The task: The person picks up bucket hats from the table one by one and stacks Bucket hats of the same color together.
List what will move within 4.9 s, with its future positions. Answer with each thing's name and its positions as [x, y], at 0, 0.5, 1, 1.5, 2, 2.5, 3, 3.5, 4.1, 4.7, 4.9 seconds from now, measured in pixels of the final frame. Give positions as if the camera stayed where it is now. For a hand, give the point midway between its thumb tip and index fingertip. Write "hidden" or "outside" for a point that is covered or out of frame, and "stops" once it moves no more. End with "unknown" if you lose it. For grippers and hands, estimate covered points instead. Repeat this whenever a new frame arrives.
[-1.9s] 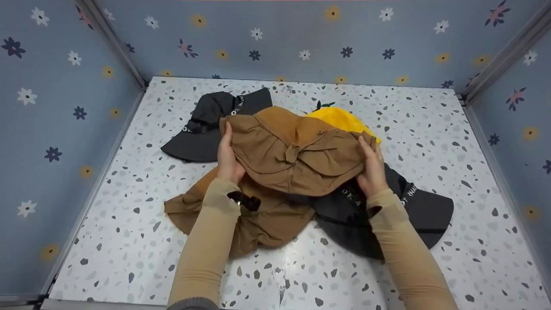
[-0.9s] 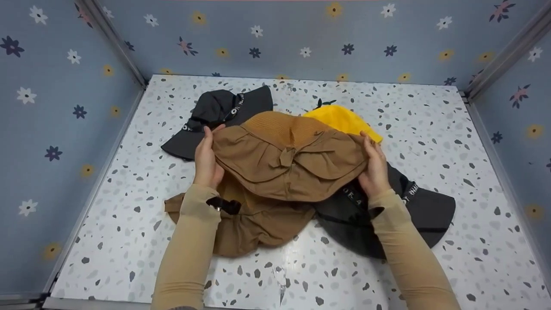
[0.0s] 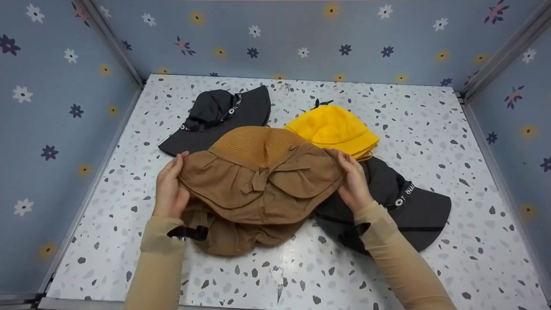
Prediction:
brown bucket hat with bow: [261, 175] [247, 185] [247, 189] [247, 192] [248, 193] [248, 195] [247, 198] [244, 194] stops
left hand: [179, 149] [173, 162] [180, 167] [205, 155] [222, 175] [229, 189] [229, 195] [226, 190] [227, 188] unknown
right hand: [332, 148] [316, 160] [307, 164] [303, 168] [284, 174] [267, 190] unknown

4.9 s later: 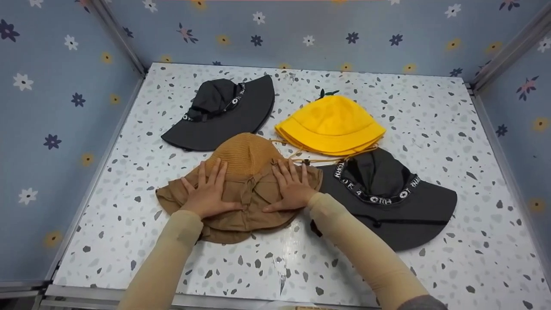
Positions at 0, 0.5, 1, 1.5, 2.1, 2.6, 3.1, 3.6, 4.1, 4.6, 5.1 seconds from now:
dark gray bucket hat with lettered band: [222, 113] [222, 113] [222, 113] [222, 113] [222, 113] [223, 110] [222, 112] [215, 107] [219, 99] [223, 101] [237, 104]

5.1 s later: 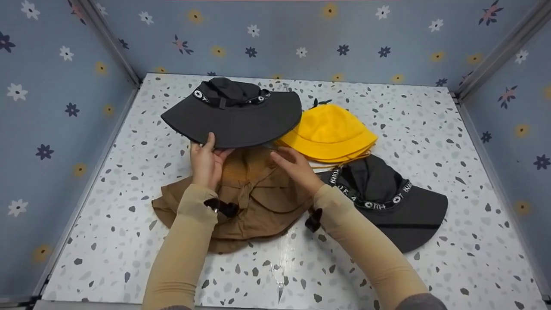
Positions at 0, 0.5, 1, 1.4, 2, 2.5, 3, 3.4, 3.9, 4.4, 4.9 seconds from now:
dark gray bucket hat with lettered band: [233, 113] [247, 118] [255, 119] [259, 118] [268, 121] [273, 123] [275, 123] [277, 124] [281, 126] [289, 130] [302, 133]
left hand: [201, 124] [211, 129] [220, 130] [221, 131] [225, 131] [237, 131] [240, 133] [243, 135] [247, 134] [250, 136] [252, 134]
right hand: [269, 147] [281, 130] [285, 127] [287, 127] [290, 131] [291, 135] [291, 137] [294, 139] [305, 139] [328, 133] [342, 136]

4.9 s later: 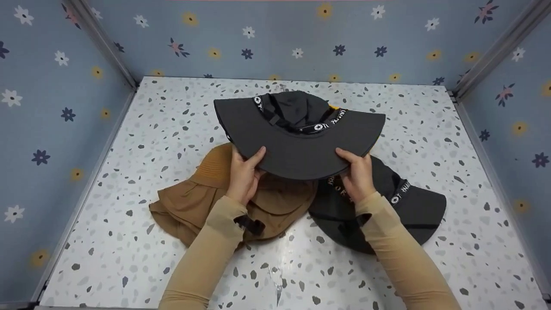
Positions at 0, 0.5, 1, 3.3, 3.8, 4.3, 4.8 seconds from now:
dark gray bucket hat with lettered band: [299, 134] [311, 140] [318, 142] [380, 199] [377, 201] stops
left hand: [248, 136] [253, 134] [254, 135] [302, 175] [298, 177] [297, 176] [291, 172]
right hand: [338, 137] [351, 139] [356, 143] [441, 188] [433, 194] [432, 195] [438, 197]

